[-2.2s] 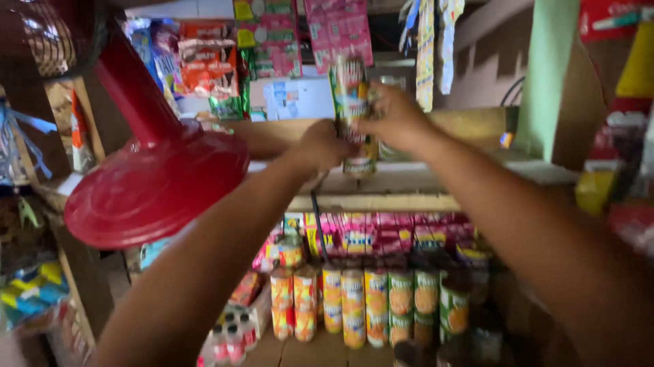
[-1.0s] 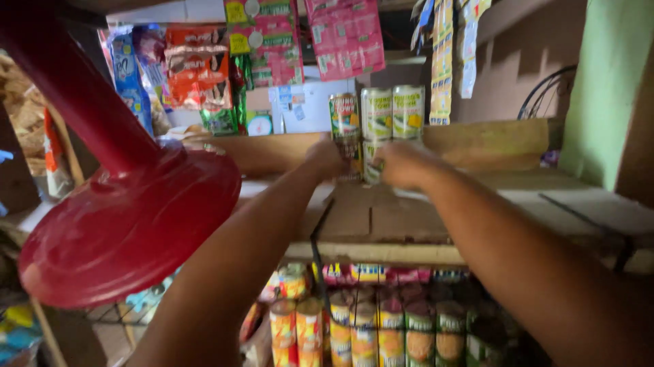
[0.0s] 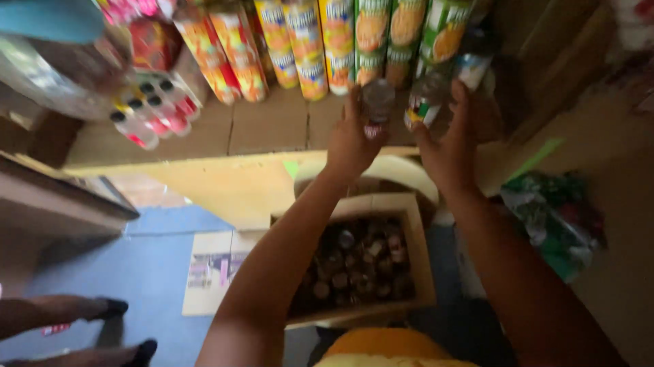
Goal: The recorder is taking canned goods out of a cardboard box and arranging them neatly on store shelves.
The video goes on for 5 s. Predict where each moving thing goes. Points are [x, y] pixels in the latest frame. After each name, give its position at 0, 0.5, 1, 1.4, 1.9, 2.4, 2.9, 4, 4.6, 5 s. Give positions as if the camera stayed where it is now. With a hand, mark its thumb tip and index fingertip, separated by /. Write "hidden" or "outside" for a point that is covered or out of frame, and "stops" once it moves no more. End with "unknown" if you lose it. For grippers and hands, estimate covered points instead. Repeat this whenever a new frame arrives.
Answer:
red Young's Town sardine can: [376, 108] [376, 108] [376, 108] [376, 108] [376, 108] [376, 108] [376, 108] hidden [325, 94] [325, 96]
red Young's Town sardine can: [424, 102] [424, 102] [424, 102] [424, 102] [424, 102] [424, 102] [424, 102] [424, 102] [424, 102] [410, 110]
green Young's Town sardine can: hidden hidden hidden hidden hidden [339, 255] [354, 158] [297, 103] stops
red Young's Town sardine can: hidden hidden hidden hidden [380, 263] [378, 237] [435, 124] [427, 108] [435, 106] [478, 76]
left hand: [385, 131]/[355, 86] [361, 139]/[327, 114] [341, 237]/[337, 233] [349, 253]/[346, 246] [345, 265]/[343, 260] [328, 247]/[336, 225] [358, 160]/[348, 133] [378, 114]/[371, 73] [368, 108]/[376, 66] [412, 122]/[379, 75]
right hand: [416, 125]/[455, 83] [399, 136]/[414, 109] [369, 245]/[365, 229] [380, 272]/[377, 260] [385, 272]/[384, 253] [390, 241]/[385, 220] [429, 125]/[433, 101] [417, 130]/[430, 93] [418, 127]/[437, 96] [447, 102]/[470, 72]

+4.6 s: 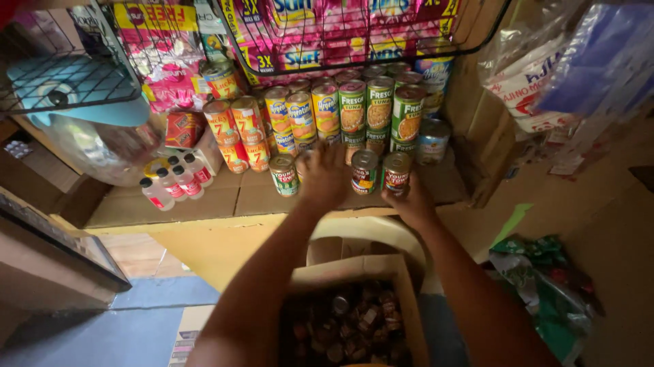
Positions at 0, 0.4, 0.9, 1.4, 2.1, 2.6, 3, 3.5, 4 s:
red Young's Town sardine can: [364, 172] [369, 175] [372, 178] [374, 179] outside outside outside outside hidden
red Young's Town sardine can: [395, 174] [420, 151] [381, 143] [383, 136] outside outside outside outside hidden
left hand: [341, 175]/[345, 144] [376, 186]/[347, 150] [381, 194]/[366, 174] [381, 194]/[367, 174] outside outside outside outside outside
right hand: [385, 191]/[399, 167] [402, 171]/[418, 149] [370, 164]/[387, 127] [374, 167]/[388, 128] outside outside outside outside outside

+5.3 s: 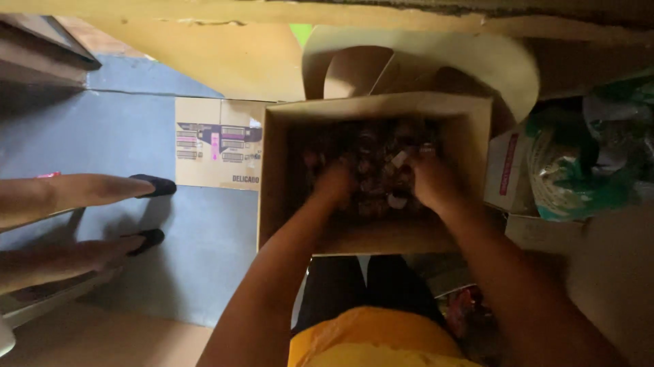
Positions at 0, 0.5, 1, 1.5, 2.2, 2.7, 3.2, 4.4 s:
red Young's Town sardine can: hidden hidden [359, 156] [438, 40] outside outside outside outside
red Young's Town sardine can: hidden hidden [392, 161] [539, 9] outside outside outside outside
left hand: [352, 180]/[347, 167] [372, 153]/[373, 140] [355, 174]/[358, 151] [443, 76]/outside outside outside outside outside
right hand: [407, 170]/[402, 148] [386, 172]/[389, 150] [397, 161]/[389, 150] [484, 67]/outside [489, 1]/outside outside outside [510, 14]/outside

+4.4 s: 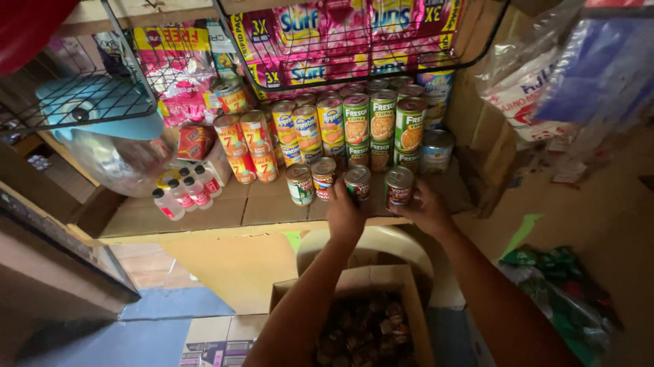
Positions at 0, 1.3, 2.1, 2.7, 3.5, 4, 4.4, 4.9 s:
red Young's Town sardine can: [357, 186] [368, 201] outside outside outside hidden hidden hidden
red Young's Town sardine can: [399, 189] [376, 153] outside outside outside hidden hidden hidden
left hand: [370, 201]/[339, 174] [373, 220]/[362, 180] outside outside outside unknown
right hand: [392, 211]/[403, 179] [373, 187]/[377, 164] outside outside outside [379, 59]/[373, 46] [356, 275]/[353, 263] [394, 362]/[381, 347]

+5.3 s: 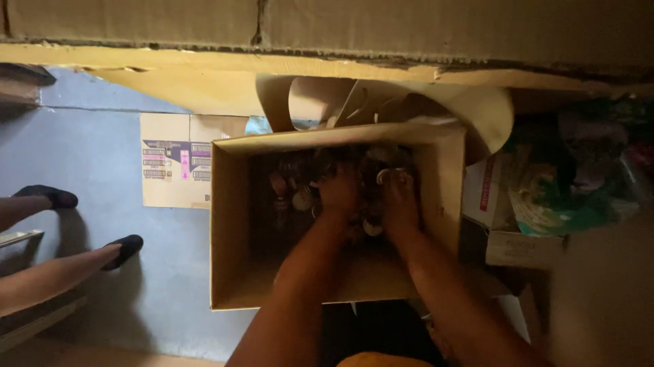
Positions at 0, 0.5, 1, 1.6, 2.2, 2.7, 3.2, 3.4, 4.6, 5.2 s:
red Young's Town sardine can: hidden hidden hidden [334, 150] outside [343, 28] [372, 38] outside [375, 20] hidden
red Young's Town sardine can: hidden hidden hidden hidden [444, 7] [419, 50] [432, 37] outside outside hidden
red Young's Town sardine can: hidden hidden hidden [404, 152] outside outside outside stops
left hand: [363, 191]/[360, 176] [345, 204]/[339, 187] [343, 206]/[338, 189] [317, 189]/[380, 140] [303, 13]/outside [308, 68]/outside [342, 61]/[397, 25] [379, 67]/outside [397, 44]/outside unknown
right hand: [380, 196]/[383, 173] [376, 198]/[377, 178] [377, 198]/[374, 173] [363, 193]/[450, 93] outside outside [399, 69]/outside [414, 41]/outside outside unknown

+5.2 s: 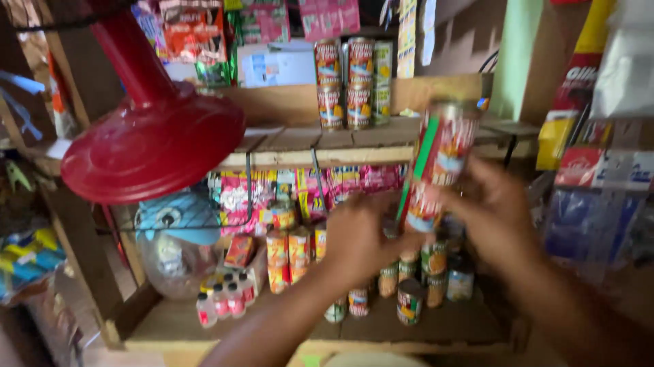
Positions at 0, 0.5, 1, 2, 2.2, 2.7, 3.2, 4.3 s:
red Young's Town sardine can: [359, 302] [359, 302] [359, 302] [359, 302] [359, 302] [366, 293] [371, 303] [379, 301]
red Young's Town sardine can: [421, 206] [407, 81] [392, 102] hidden hidden hidden hidden hidden
red Young's Town sardine can: [446, 143] [412, 19] [393, 49] hidden hidden hidden hidden hidden
red Young's Town sardine can: [410, 302] [410, 302] [410, 302] [410, 302] [410, 302] [413, 311] [417, 313] [417, 303]
left hand: [428, 240]/[399, 207] [343, 85]/[320, 74] [333, 100]/[315, 91] unknown
right hand: [431, 194]/[432, 166] [398, 56]/[406, 49] [380, 82]/[395, 76] [428, 189]/[437, 165] [421, 277]/[431, 258] [400, 326]/[416, 297] [415, 332]/[424, 297] [408, 321]/[421, 290]

